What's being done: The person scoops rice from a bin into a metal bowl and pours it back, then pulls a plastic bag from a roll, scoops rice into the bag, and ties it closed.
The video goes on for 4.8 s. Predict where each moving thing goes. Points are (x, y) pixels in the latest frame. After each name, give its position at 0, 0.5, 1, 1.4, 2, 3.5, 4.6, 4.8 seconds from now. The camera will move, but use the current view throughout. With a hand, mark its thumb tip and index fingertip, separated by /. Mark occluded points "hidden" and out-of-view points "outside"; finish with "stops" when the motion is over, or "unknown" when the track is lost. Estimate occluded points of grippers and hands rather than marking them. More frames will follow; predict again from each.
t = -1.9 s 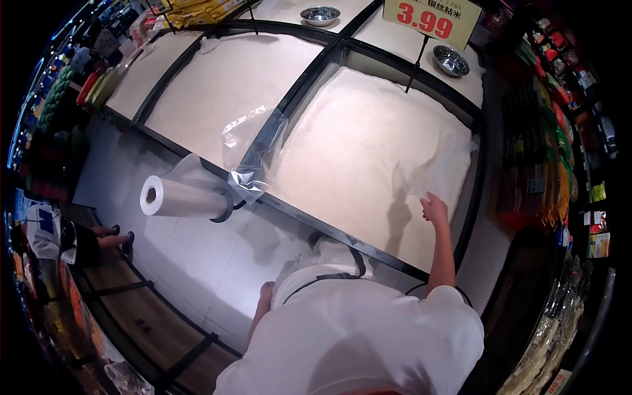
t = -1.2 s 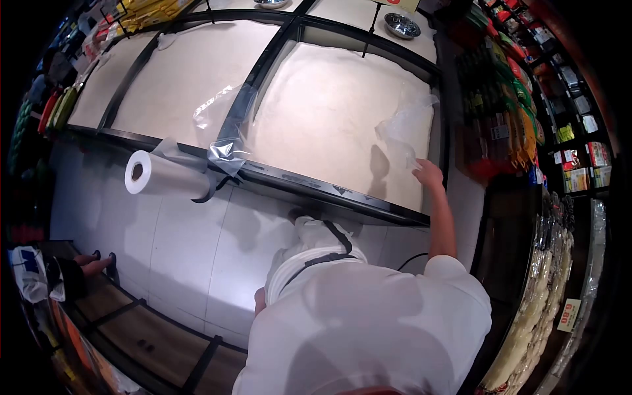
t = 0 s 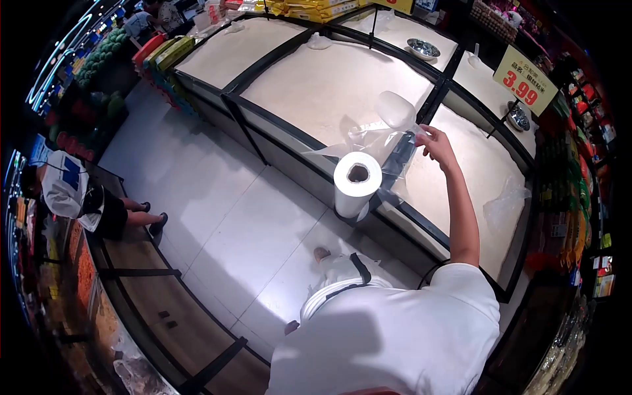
clear plastic rice scoop: (396, 111) (327, 84) (323, 95) (320, 107) (326, 103) stops
thin translucent plastic bag: (318, 41) (318, 41) (318, 41) (318, 41) (318, 41) (291, 22) (295, 65) (294, 61)
left hand: (292, 317)/(288, 313) (251, 293)/(251, 293) (197, 222)/(198, 223) (210, 128)/(211, 123) (244, 74)/(245, 63) (259, 67)/(261, 59) (276, 69)/(282, 72) (280, 58)/(285, 59)
right hand: (418, 136)/(419, 127) (339, 80)/(339, 73) (324, 85)/(328, 85) (324, 98)/(329, 98) (294, 42)/(297, 38) (295, 10)/(301, 12) (331, 31)/(329, 33) (331, 40)/(330, 43)

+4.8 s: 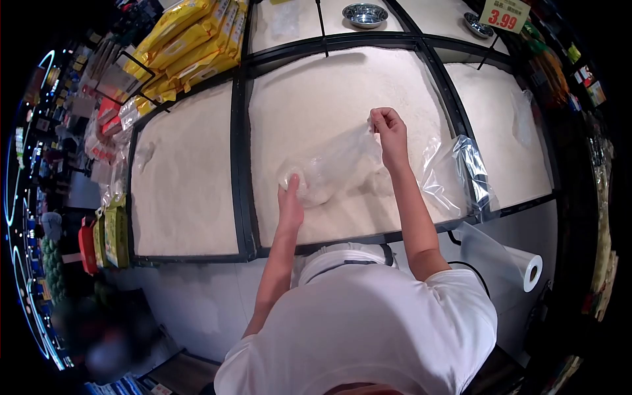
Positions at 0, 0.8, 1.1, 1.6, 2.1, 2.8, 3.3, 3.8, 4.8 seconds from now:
thin translucent plastic bag: (326, 170) (320, 166) (321, 172) (323, 166) (312, 144) (317, 131) (311, 118) (308, 127) (304, 124)
left hand: (294, 176)/(295, 169) (306, 151)/(316, 136) (300, 150)/(308, 136) (299, 172)/(291, 172) (272, 150)/(265, 148) (264, 128)/(259, 121) (248, 120)/(249, 112) (241, 120)/(244, 114) (315, 170)/(303, 157)
right hand: (374, 111)/(371, 115) (324, 134)/(318, 133) (317, 147)/(313, 148) (316, 133)/(318, 131) (344, 100)/(344, 98) (362, 85)/(360, 80) (362, 76)/(360, 69) (369, 80)/(366, 73) (358, 90)/(353, 91)

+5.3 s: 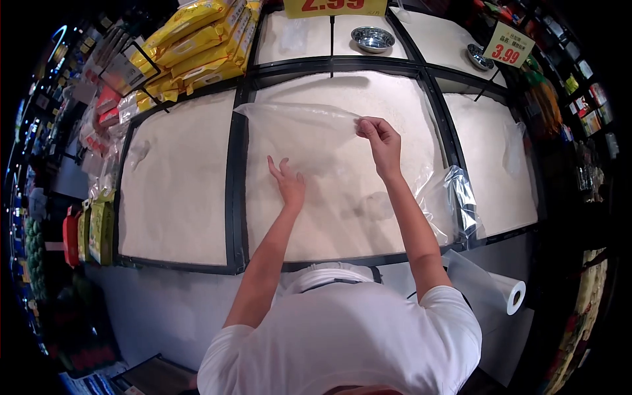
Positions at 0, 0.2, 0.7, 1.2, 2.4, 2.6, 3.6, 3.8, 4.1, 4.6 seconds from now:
thin translucent plastic bag: (306, 133) (313, 127) (351, 98) (340, 106) (319, 172) (313, 181) (299, 201) (305, 201) (304, 208) (286, 216)
left hand: (301, 171)/(287, 158) (291, 164)/(291, 158) (314, 146)/(309, 133) (327, 157)/(317, 139) (276, 177)/(281, 167) (269, 170)/(281, 165) (256, 201)/(259, 204) (268, 202)/(271, 207) (262, 206)/(267, 207) (261, 206)/(266, 196)
right hand: (365, 122)/(359, 121) (362, 127)/(363, 116) (330, 175)/(347, 137) (333, 166)/(335, 152) (367, 155)/(363, 153) (345, 166)/(339, 165) (324, 174)/(327, 161) (300, 218)/(293, 213) (322, 217)/(330, 202) (310, 224)/(303, 200)

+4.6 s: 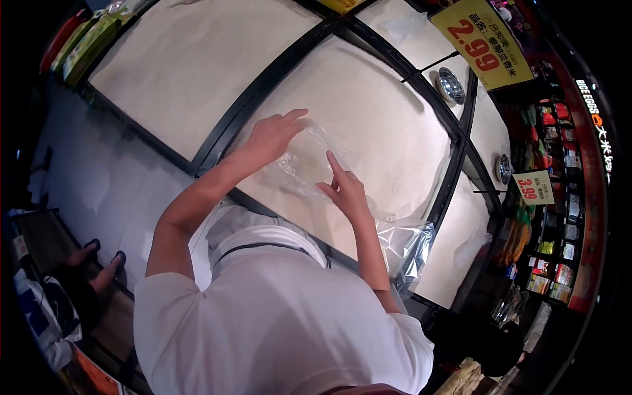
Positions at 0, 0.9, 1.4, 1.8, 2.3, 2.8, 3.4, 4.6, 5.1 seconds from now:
clear plastic rice scoop: hidden (378, 207) (360, 192) (383, 194) (341, 157) (379, 187) (373, 173) (373, 174) (371, 160)
thin translucent plastic bag: (304, 161) (321, 140) (326, 139) (334, 149) (319, 152) stops
left hand: (290, 133)/(299, 129) (287, 138)/(298, 108) (296, 140)/(310, 107) (306, 150)/(324, 116) (310, 157)/(326, 124) (303, 156)/(310, 123) stops
right hand: (320, 185)/(329, 160) (387, 242)/(395, 237) (359, 215)/(357, 223) (384, 230)/(375, 228) (349, 195)/(355, 188) (381, 220)/(388, 218) (377, 214)/(371, 211) (376, 213)/(371, 212) (371, 206)/(380, 197)

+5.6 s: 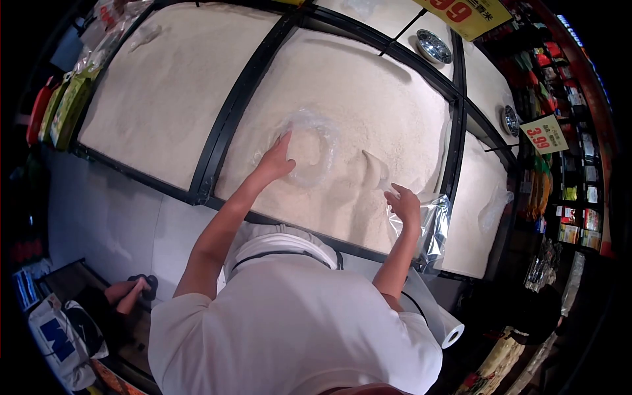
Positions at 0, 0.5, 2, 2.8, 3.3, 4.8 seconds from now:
thin translucent plastic bag: (308, 149) (314, 139) (340, 138) (346, 153) (357, 163) (331, 206)
left hand: (290, 162)/(288, 126) (295, 139)/(299, 112) (298, 122)/(304, 89) (286, 116)/(305, 90) (365, 167)/(368, 151) (342, 171)/(337, 142)
right hand: (386, 195)/(393, 186) (338, 165)/(350, 155) (401, 148)/(405, 154) (424, 156)/(424, 165) (373, 154)/(374, 152) (312, 178)/(312, 171)

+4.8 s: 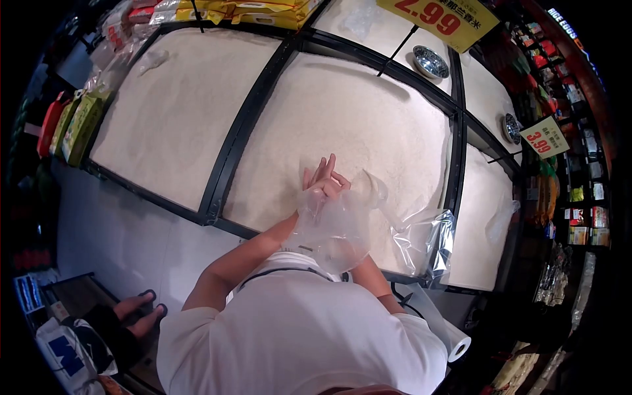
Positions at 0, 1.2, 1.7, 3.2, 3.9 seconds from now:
thin translucent plastic bag: (331, 225) (329, 201) (317, 190) (311, 195) (311, 197)
left hand: (341, 192)/(336, 165) (316, 175)/(332, 179) (329, 182)/(324, 174) (308, 176)/(307, 180) (314, 176)/(315, 177)
right hand: (311, 199)/(310, 193) (328, 194)/(331, 194) (318, 192)/(325, 181) (320, 187)/(321, 183) (321, 188)/(320, 182)

